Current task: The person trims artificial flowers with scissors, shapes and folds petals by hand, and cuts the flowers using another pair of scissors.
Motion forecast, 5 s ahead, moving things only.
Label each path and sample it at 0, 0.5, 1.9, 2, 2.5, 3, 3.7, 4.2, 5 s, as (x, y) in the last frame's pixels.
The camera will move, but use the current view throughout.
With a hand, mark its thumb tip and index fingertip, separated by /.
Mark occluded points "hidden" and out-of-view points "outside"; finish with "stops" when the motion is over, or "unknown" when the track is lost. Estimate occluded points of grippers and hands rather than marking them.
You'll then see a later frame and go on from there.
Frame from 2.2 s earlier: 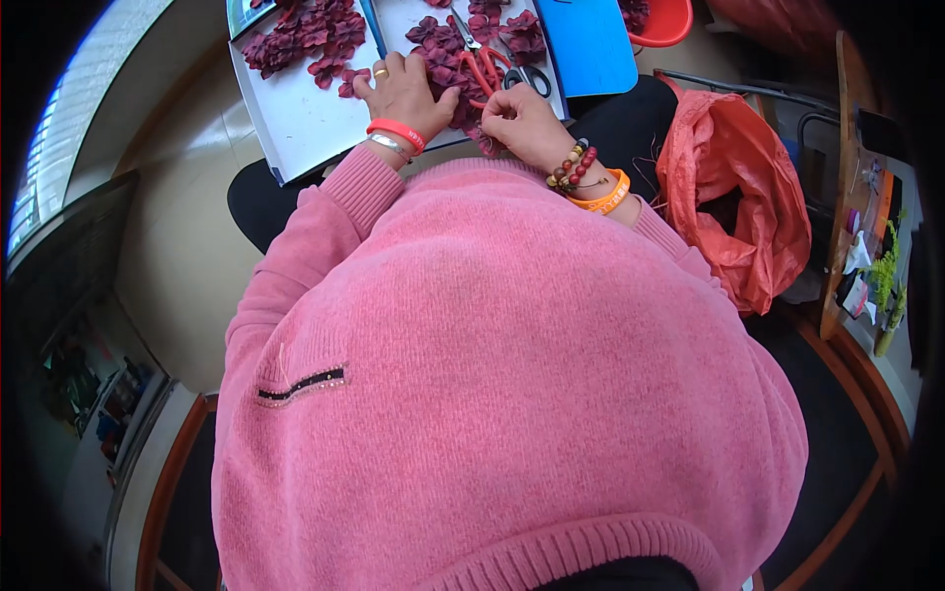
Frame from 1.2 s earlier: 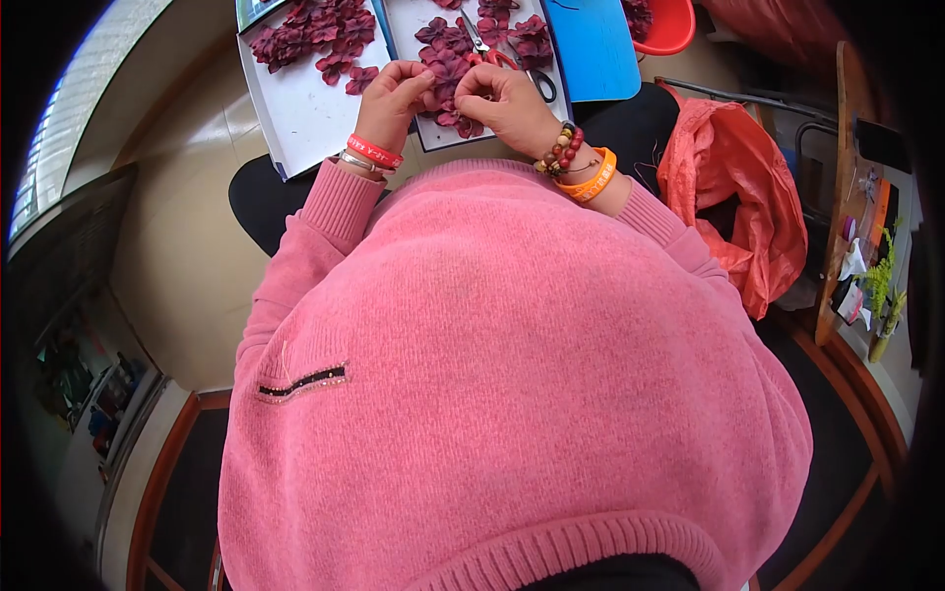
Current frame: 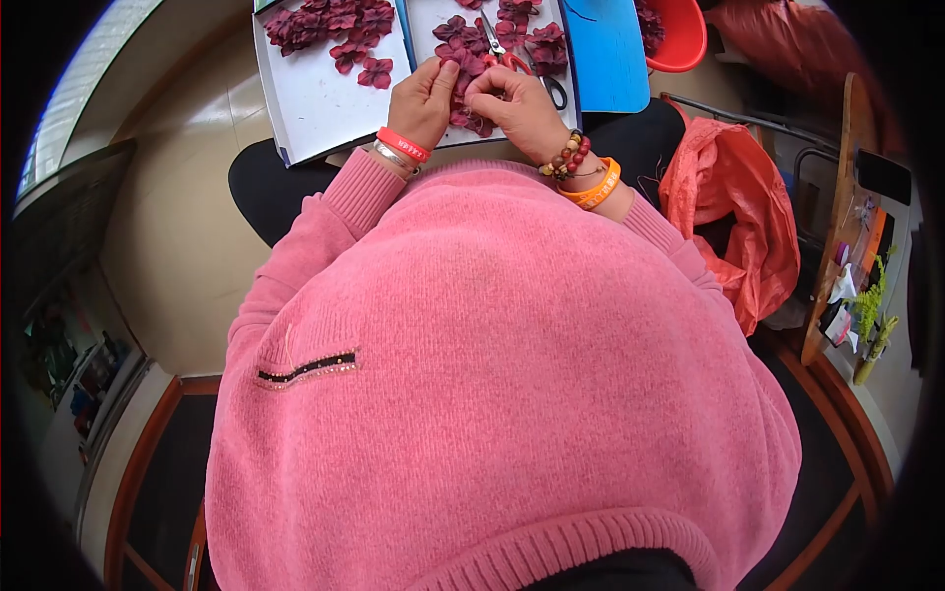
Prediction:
maroon fabric flower: (447, 65) (416, 59) (460, 87) (462, 91) (467, 95) (469, 77) (463, 75) (452, 74) (459, 78)
left hand: (455, 66)/(449, 83) (422, 57)/(429, 59) (455, 100)/(455, 87) (454, 101)/(453, 88) (457, 115)/(463, 104) (454, 107)/(459, 90) (457, 94)/(454, 74) (450, 90)/(447, 65) (448, 91)/(455, 91)
right hand: (470, 99)/(469, 103) (474, 119)/(475, 122) (466, 104)/(470, 97) (468, 105)/(472, 98) (473, 102)/(472, 94) (478, 90)/(470, 75) (476, 87)/(468, 87) (474, 104)/(474, 101) (475, 103)/(478, 99)

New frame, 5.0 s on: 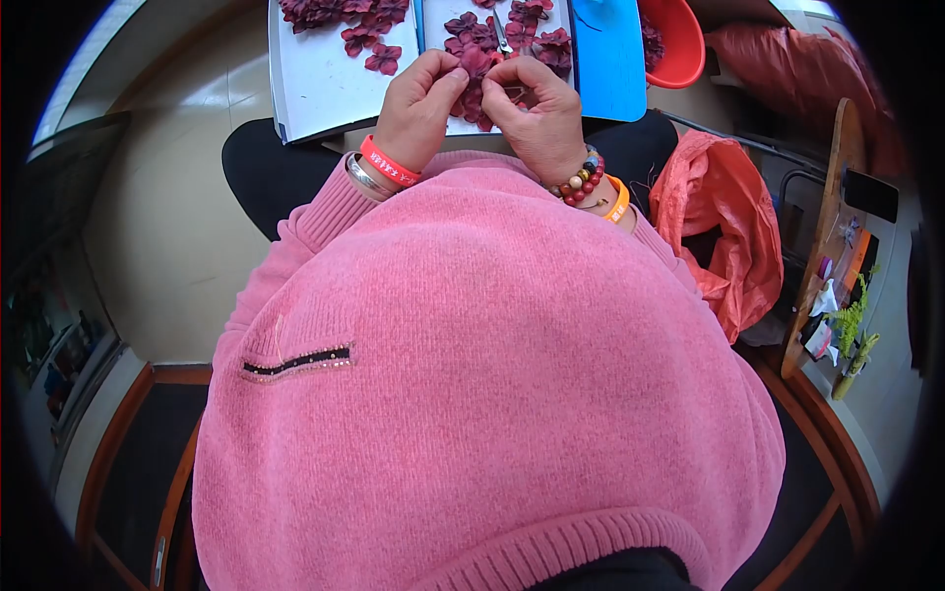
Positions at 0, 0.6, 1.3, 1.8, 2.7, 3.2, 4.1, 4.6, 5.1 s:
maroon fabric flower: (475, 64) (480, 71) (501, 69) (501, 64) (487, 73) (489, 69) stops
left hand: (462, 74)/(469, 76) (463, 80)/(467, 75) (470, 89)/(479, 76) (486, 101)/(498, 77) (461, 69)/(457, 56) (462, 83)/(462, 73) (465, 90)/(460, 78) (468, 90)/(471, 79) (466, 78)/(473, 69)
right hand: (488, 89)/(492, 85) (482, 93)/(483, 82) (495, 81)/(488, 71) (501, 78)/(495, 59) (498, 75)/(490, 66) (489, 78)/(477, 79) (498, 68)/(485, 81) (496, 65)/(485, 74) (490, 68)/(479, 77)

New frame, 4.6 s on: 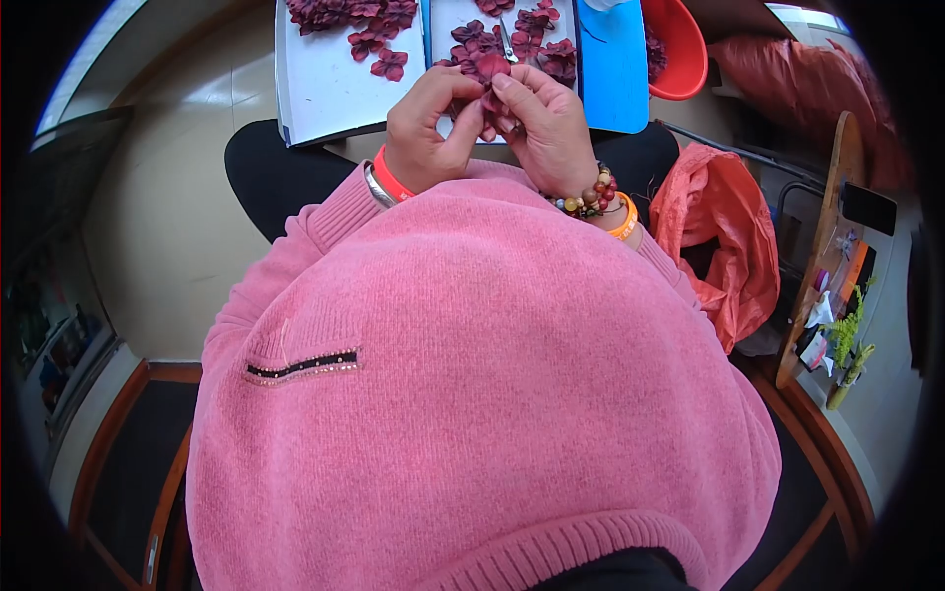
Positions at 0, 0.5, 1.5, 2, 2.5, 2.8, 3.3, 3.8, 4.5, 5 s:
maroon fabric flower: (492, 74) (493, 77) (498, 96) (520, 70) hidden hidden hidden hidden hidden hidden
left hand: (477, 101)/(481, 91) (475, 89)/(483, 80) (484, 112)/(486, 108) (410, 72)/(433, 55) outside/(370, 568) outside outside outside/(600, 570) outside/(705, 561) outside/(753, 573)
right hand: (506, 78)/(494, 86) (500, 80)/(488, 89) (510, 93)/(489, 101) (520, 71)/(521, 78) (527, 53)/(531, 53) (517, 100)/(518, 107) (494, 135)/(495, 130) (507, 99)/(498, 105) (538, 91)/(552, 83) (531, 107)/(550, 93)

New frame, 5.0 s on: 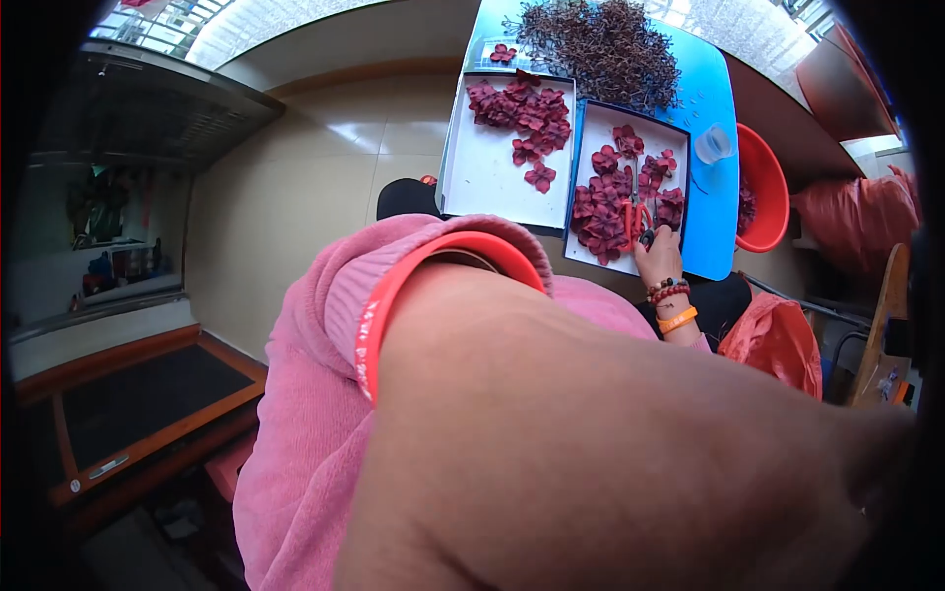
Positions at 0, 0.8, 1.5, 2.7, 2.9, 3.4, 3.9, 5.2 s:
red-handled scissors: (635, 207) (635, 207) (635, 207) (635, 207) (647, 203) (652, 204) (675, 210) (579, 203)
left hand: outside/(779, 501) (694, 312)/(711, 237) (570, 262)/(567, 243) (569, 260)/(563, 248) (576, 259)/(578, 229) (591, 245)/(587, 232) (601, 231)/(592, 225) (574, 176)/(609, 189)
right hand: (641, 244)/(658, 234) (637, 255)/(655, 242) (648, 255)/(664, 246) (645, 239)/(650, 229) (639, 247)/(644, 230) (644, 236)/(656, 218) (693, 220)/(685, 214) (594, 231)/(587, 205)

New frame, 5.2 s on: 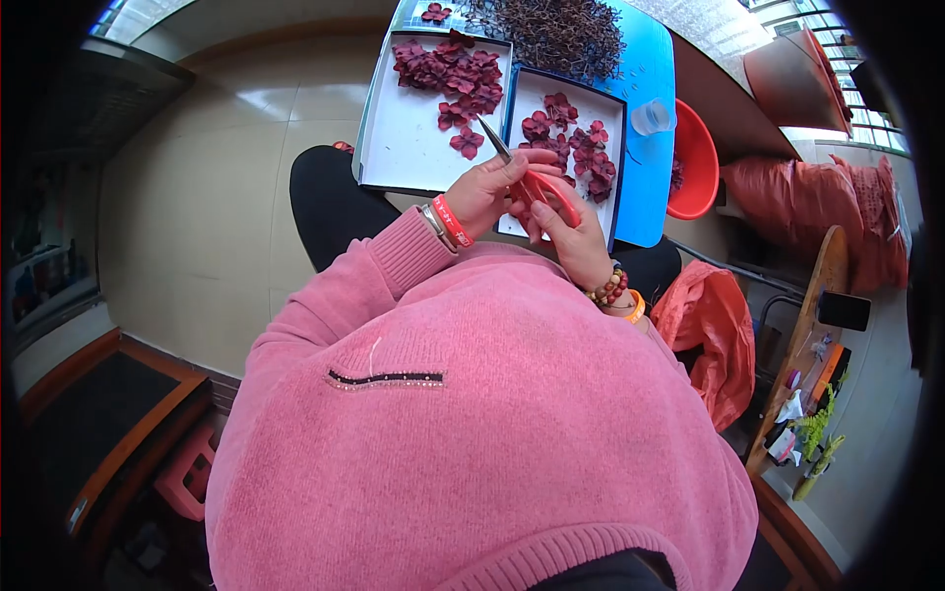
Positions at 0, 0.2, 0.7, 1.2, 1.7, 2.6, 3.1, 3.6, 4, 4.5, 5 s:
red-handled scissors: (524, 177) (527, 174) (548, 163) (556, 164) (542, 172) (540, 203) (541, 203) (546, 205) (548, 205) (549, 206) (531, 191)
maroon fabric flower with stem: hidden hidden hidden (458, 74) (473, 118) (481, 133) (477, 136) (478, 141) (488, 140) (482, 156) (480, 144)
left hand: (517, 146)/(551, 161) (524, 150)/(550, 163) (464, 85)/(457, 78) (467, 73)/(461, 72) (462, 99)/(472, 101) (466, 130)/(486, 126) (465, 124)/(489, 125) (465, 120)/(484, 128) (481, 130)/(495, 133) (480, 148)/(485, 142) (477, 139)/(483, 137)
right hand: (537, 205)/(528, 177) (541, 197)/(529, 168) (547, 192)/(541, 168) (553, 194)/(549, 174) (545, 197)/(539, 174) (540, 224)/(536, 196) (538, 226)/(535, 195) (542, 225)/(540, 197) (539, 223)/(537, 198) (526, 220)/(525, 204) (520, 204)/(519, 180)

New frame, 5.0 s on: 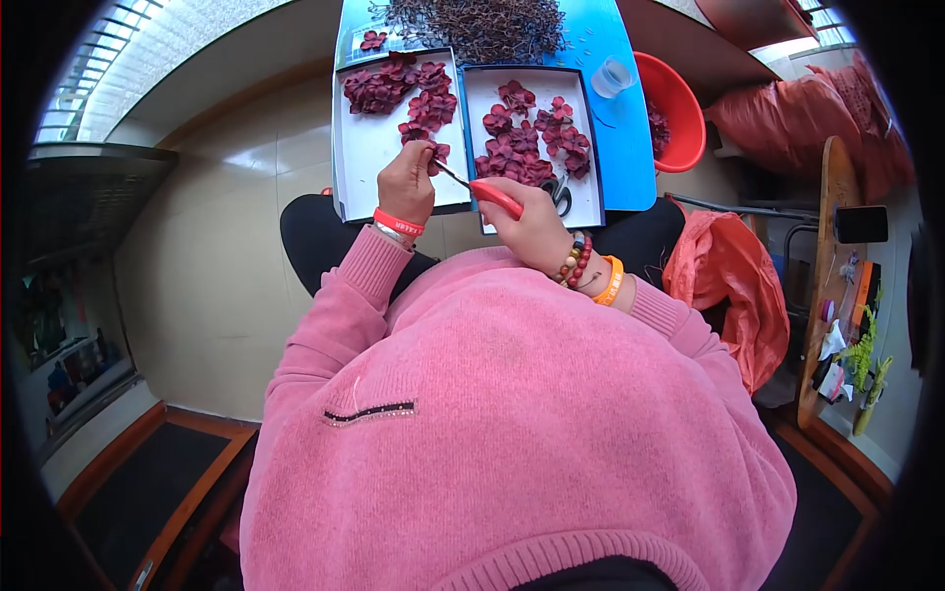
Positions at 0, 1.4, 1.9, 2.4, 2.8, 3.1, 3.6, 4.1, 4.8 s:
red-handled scissors: (477, 189) (490, 181) (473, 185) (451, 188) (433, 183) (427, 165) (432, 169) (444, 185) (427, 185)
maroon fabric flower with stem: (434, 155) hidden hidden hidden hidden hidden (348, 125) hidden hidden
left hand: (430, 151)/(435, 148) (393, 88)/(426, 122) (340, 106)/(393, 124) (325, 112)/(374, 127) (320, 101)/(358, 132) (332, 103)/(368, 117) (314, 114)/(354, 79) (327, 114)/(369, 124) (307, 113)/(355, 132)
right hand: (483, 203)/(477, 180) (522, 189)/(487, 179) (476, 207)/(457, 164) (460, 197)/(440, 162) (473, 179)/(418, 183) (457, 192)/(418, 149) (446, 190)/(434, 166) (456, 217)/(446, 184) (455, 193)/(421, 185)

